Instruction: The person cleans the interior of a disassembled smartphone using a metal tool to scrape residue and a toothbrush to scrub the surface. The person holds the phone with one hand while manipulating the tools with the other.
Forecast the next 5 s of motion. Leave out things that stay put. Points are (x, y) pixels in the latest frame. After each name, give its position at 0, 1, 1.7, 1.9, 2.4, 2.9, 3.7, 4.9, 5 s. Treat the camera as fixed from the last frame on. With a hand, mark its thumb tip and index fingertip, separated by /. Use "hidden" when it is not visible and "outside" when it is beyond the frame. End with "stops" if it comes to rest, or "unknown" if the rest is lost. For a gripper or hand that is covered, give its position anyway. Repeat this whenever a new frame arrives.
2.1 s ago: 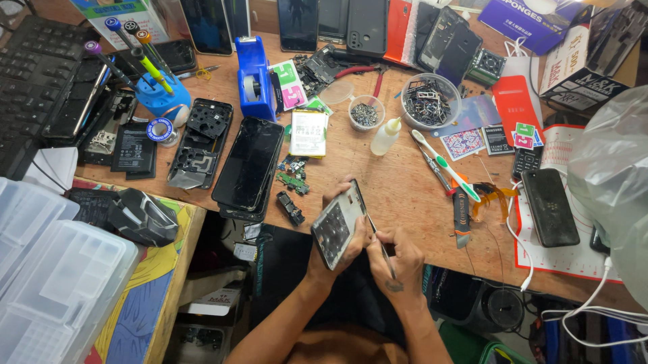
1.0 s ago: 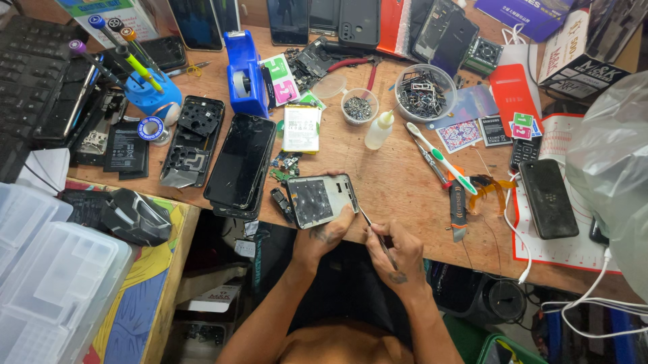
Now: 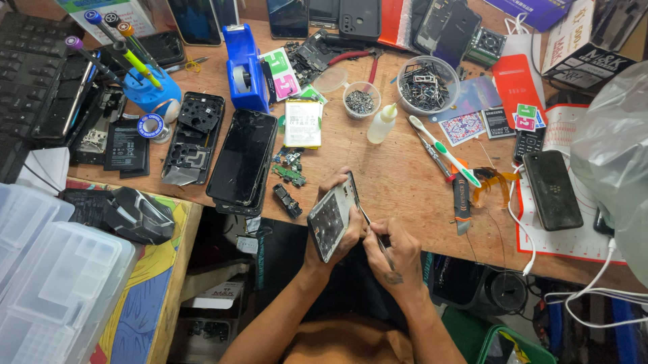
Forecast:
disassembled smartphone frame: (332, 216) (329, 216) (324, 204) (324, 201) stops
metal tweezers: (377, 238) (381, 238) (375, 235) (384, 235) (383, 234) (378, 230) (371, 211) (376, 217) (374, 211)
left hand: (355, 212)/(348, 178) (353, 209)/(344, 178) (349, 203)/(348, 203) (352, 203)/(339, 181) (349, 200)/(332, 169) (350, 203)/(335, 174) (350, 204)/(341, 187) (351, 206)/(344, 192) (348, 207)/(340, 188)
right hand: (371, 230)/(377, 227) (373, 230)/(378, 228) (366, 225)/(373, 220) (375, 225)/(380, 223) (375, 224)/(380, 225) (369, 221)/(375, 219) (361, 202)/(370, 203) (364, 205)/(372, 209) (364, 201)/(374, 209)

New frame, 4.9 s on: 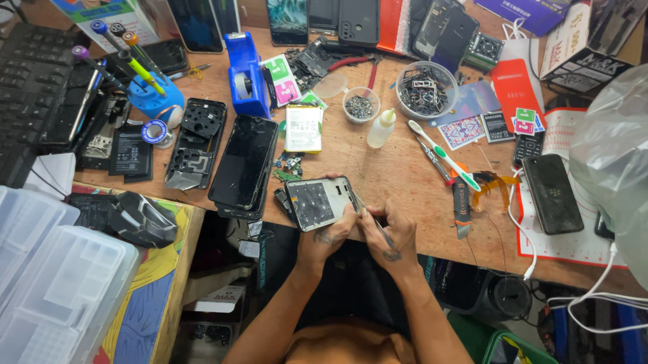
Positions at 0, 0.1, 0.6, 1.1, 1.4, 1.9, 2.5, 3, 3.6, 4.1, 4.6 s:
disassembled smartphone frame: (320, 202) (320, 202) (322, 204) (323, 199) (322, 200) (318, 186) (320, 187) (323, 190) (319, 185) (339, 181) (336, 180)
metal tweezers: (376, 220) (373, 214) (373, 214) (378, 218) (381, 213) (381, 226) (383, 231) (381, 232) (377, 228) (385, 243) (380, 252)
left hand: (350, 210)/(343, 196) (348, 211)/(340, 192) (348, 208)/(335, 181) (344, 212)/(344, 206) (344, 211)/(346, 196) (334, 197)/(335, 192) (342, 199)/(337, 196) (343, 200)/(336, 178) (334, 203)/(333, 200) (343, 191)/(344, 188) (340, 189)/(337, 177)
right hand: (364, 209)/(372, 213) (363, 205)/(373, 213) (360, 203)/(368, 204) (367, 207)/(368, 207) (370, 203)/(371, 207) (372, 217)/(375, 219) (374, 221)/(377, 222) (374, 223)/(376, 223) (370, 219)/(372, 221) (376, 235)/(376, 236) (373, 242)/(377, 242)

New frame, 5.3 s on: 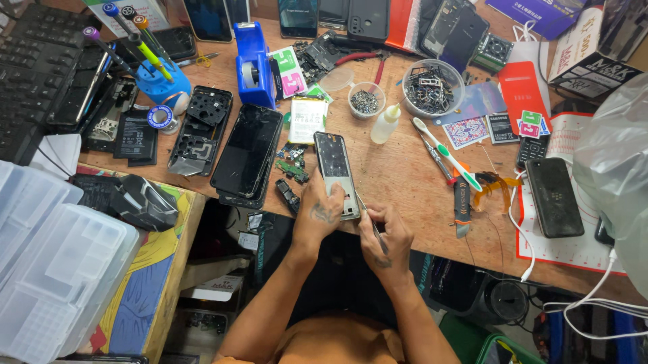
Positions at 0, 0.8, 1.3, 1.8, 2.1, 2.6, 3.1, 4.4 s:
disassembled smartphone frame: (336, 175) (333, 176) (335, 173) (341, 182) (339, 183) (333, 170) (340, 167) (324, 167)
metal tweezers: (373, 224) (369, 206) (407, 213) (444, 194) (411, 183) (421, 187) stops
white and green toothbrush: (447, 155) (447, 155) (447, 155) (447, 155) (447, 155) (440, 154) (409, 207) (399, 205)
left hand: (336, 183)/(333, 175) (334, 183)/(328, 176) (339, 181)/(339, 174) (344, 191)/(344, 178) (340, 190)/(345, 177) (340, 182)/(350, 186) (348, 179)/(360, 171) (328, 172)/(336, 178)
right hand: (365, 214)/(371, 215) (358, 191)/(362, 193) (396, 207)/(394, 199) (420, 197)/(426, 199) (405, 188)/(416, 181) (451, 164)/(458, 164) (419, 209)/(427, 208) (411, 204)/(415, 208)

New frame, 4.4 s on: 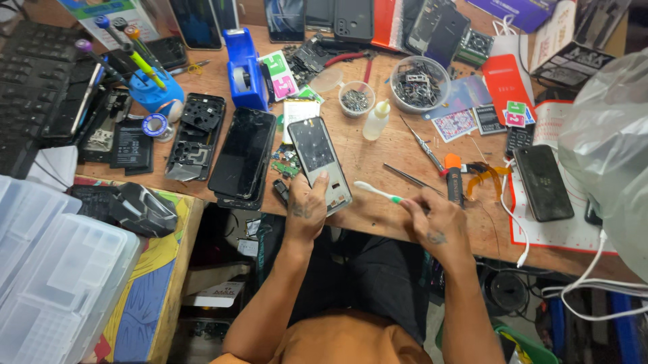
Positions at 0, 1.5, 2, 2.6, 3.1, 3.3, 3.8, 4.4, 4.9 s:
disassembled smartphone frame: (320, 165) (327, 183) (330, 187) (327, 188) (349, 201) (348, 207) (344, 200) (337, 174) (335, 167)
white and green toothbrush: (395, 199) (384, 242) (370, 219) (377, 228) (368, 198) (368, 200) (357, 221) (361, 212) (370, 225)
left hand: (324, 170)/(332, 175) (330, 188)/(335, 192) (333, 193)/(342, 196) (327, 192)/(335, 194) (350, 211)/(352, 212) (348, 215)/(352, 212) (339, 193)/(348, 193) (319, 170)/(336, 171) (320, 168)/(337, 165)
right hand: (407, 198)/(411, 201) (394, 263)/(389, 236) (376, 236)/(374, 214) (389, 245)/(381, 223) (379, 215)/(372, 194) (377, 213)/(370, 195) (370, 238)/(361, 217) (375, 230)/(367, 209) (386, 245)/(375, 222)

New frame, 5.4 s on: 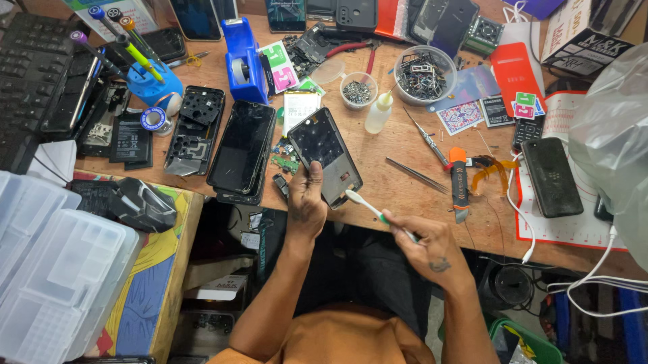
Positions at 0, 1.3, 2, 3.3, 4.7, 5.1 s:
disassembled smartphone frame: (325, 158) (318, 170) (327, 183) (310, 181) (331, 201) (327, 201)
metal tweezers: (416, 175) (425, 160) (428, 157) (428, 157) (363, 227) (366, 220)
white and green toothbrush: (382, 215) (431, 157) (372, 221) (399, 166) (406, 170) (406, 170)
left hand: (314, 163)/(332, 162) (333, 190)/(317, 145) (345, 188)/(332, 145) (329, 181)/(316, 145) (340, 197)/(335, 171) (338, 198)/(333, 171)
right hand: (394, 232)/(384, 212) (434, 168)/(442, 170) (376, 248)/(366, 219) (405, 176)/(410, 162) (352, 219)/(355, 215) (353, 212)/(362, 214)

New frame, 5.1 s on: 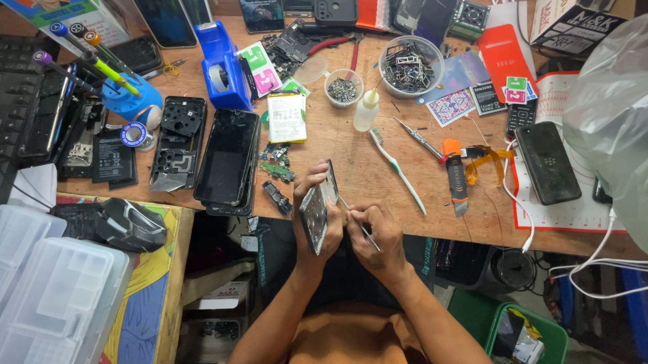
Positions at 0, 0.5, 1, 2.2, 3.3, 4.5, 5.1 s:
disassembled smartphone frame: (320, 207) (319, 207) (308, 199) (298, 195) (295, 190) (310, 199) (343, 222)
metal tweezers: (360, 225) (361, 229) (445, 159) (425, 163) stops
white and green toothbrush: (398, 170) (398, 170) (398, 170) (355, 207) (370, 222) (365, 222) (352, 198)
left hand: (331, 203)/(323, 177) (332, 202)/(322, 177) (325, 198)/(309, 166) (319, 200)/(302, 162) (315, 191)/(297, 156) (258, 178)/(315, 167) (303, 188)/(354, 189)
right hand: (348, 215)/(357, 217) (349, 217)/(358, 219) (425, 172)/(436, 155) (364, 227)/(358, 206) (387, 230)/(374, 211) (381, 239)/(367, 220) (370, 220)/(358, 199)

